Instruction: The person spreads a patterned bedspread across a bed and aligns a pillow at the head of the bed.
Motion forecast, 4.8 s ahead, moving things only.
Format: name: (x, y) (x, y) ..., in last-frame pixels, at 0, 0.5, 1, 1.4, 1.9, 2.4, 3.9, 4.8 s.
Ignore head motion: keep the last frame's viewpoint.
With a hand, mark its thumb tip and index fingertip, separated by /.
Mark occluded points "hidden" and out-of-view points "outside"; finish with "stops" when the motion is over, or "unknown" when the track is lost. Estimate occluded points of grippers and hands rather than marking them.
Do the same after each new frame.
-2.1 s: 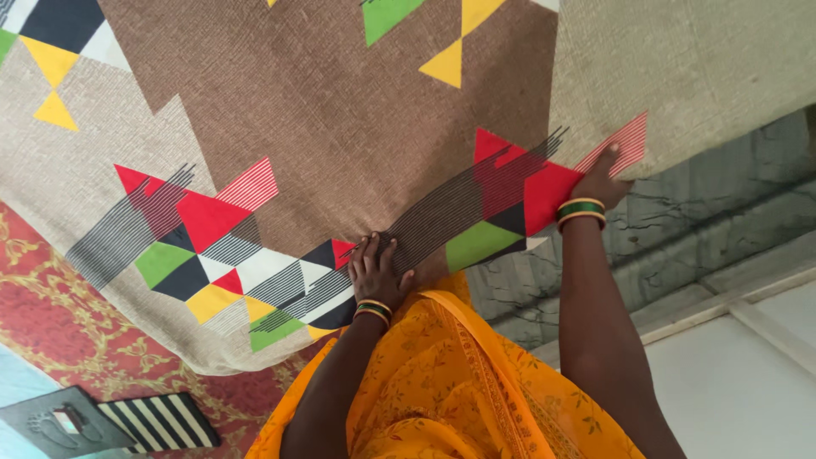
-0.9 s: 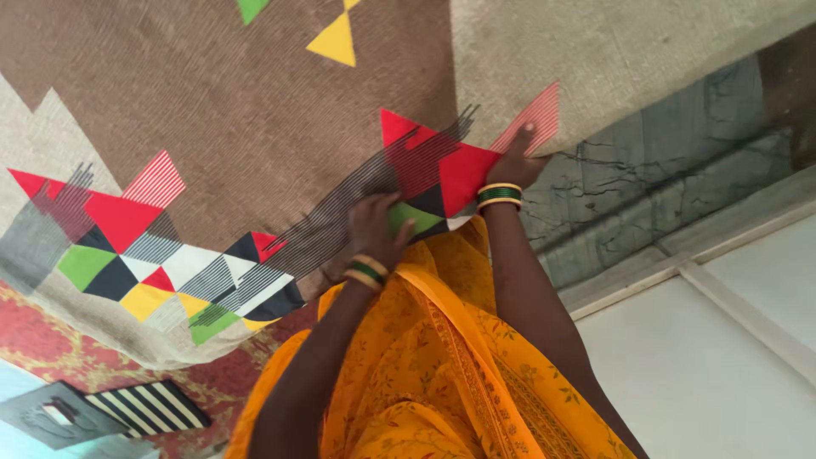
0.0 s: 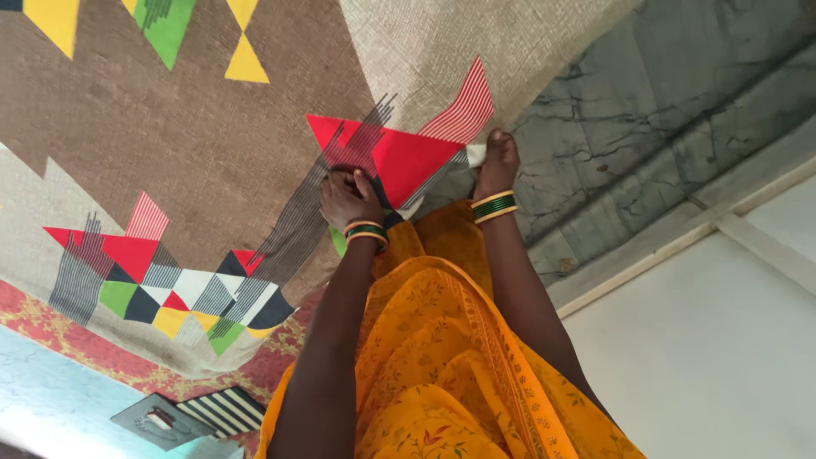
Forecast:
patterned bedspread: (255, 134) (252, 133) (257, 135) (257, 132) (262, 136) (264, 138) (284, 116) (334, 90)
right hand: (507, 127)/(500, 132) (599, 72)/(588, 73) (614, 42)/(598, 37) (596, 69)/(602, 73) (490, 112)/(494, 106) (579, 65)/(573, 62) outside outside

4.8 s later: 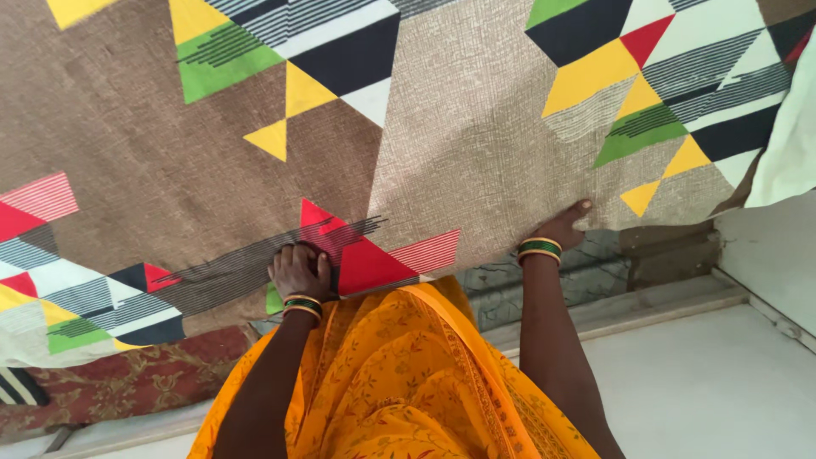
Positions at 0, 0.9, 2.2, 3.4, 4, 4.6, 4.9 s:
patterned bedspread: (331, 172) (374, 179) (395, 163) (415, 140) (426, 134) (461, 138) (517, 137)
left hand: (324, 255)/(311, 259) (521, 252)/(541, 218) (500, 238)/(527, 215) (509, 240)/(532, 220) (502, 242)/(524, 221) (582, 227)/(578, 193) (652, 183)/(645, 160)
right hand: (589, 199)/(572, 204) (565, 207)/(569, 207) (725, 185)/(711, 183) (772, 158)/(753, 170) (768, 158)/(750, 163) (740, 174)/(725, 189) (719, 196)/(703, 198)

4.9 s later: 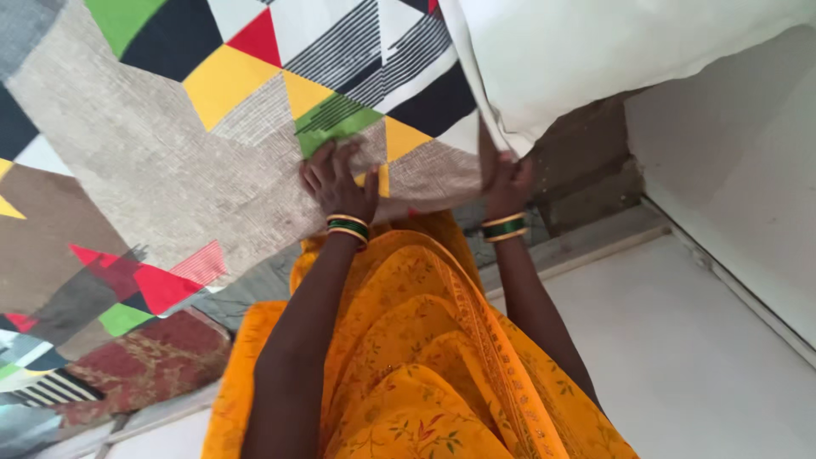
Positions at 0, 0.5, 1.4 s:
patterned bedspread: (185, 172) (187, 168) (165, 159)
white pillow: (599, 45) (599, 45) outside
right hand: (506, 156)/(507, 157) (588, 135)/(574, 127) (742, 54)/(729, 44)

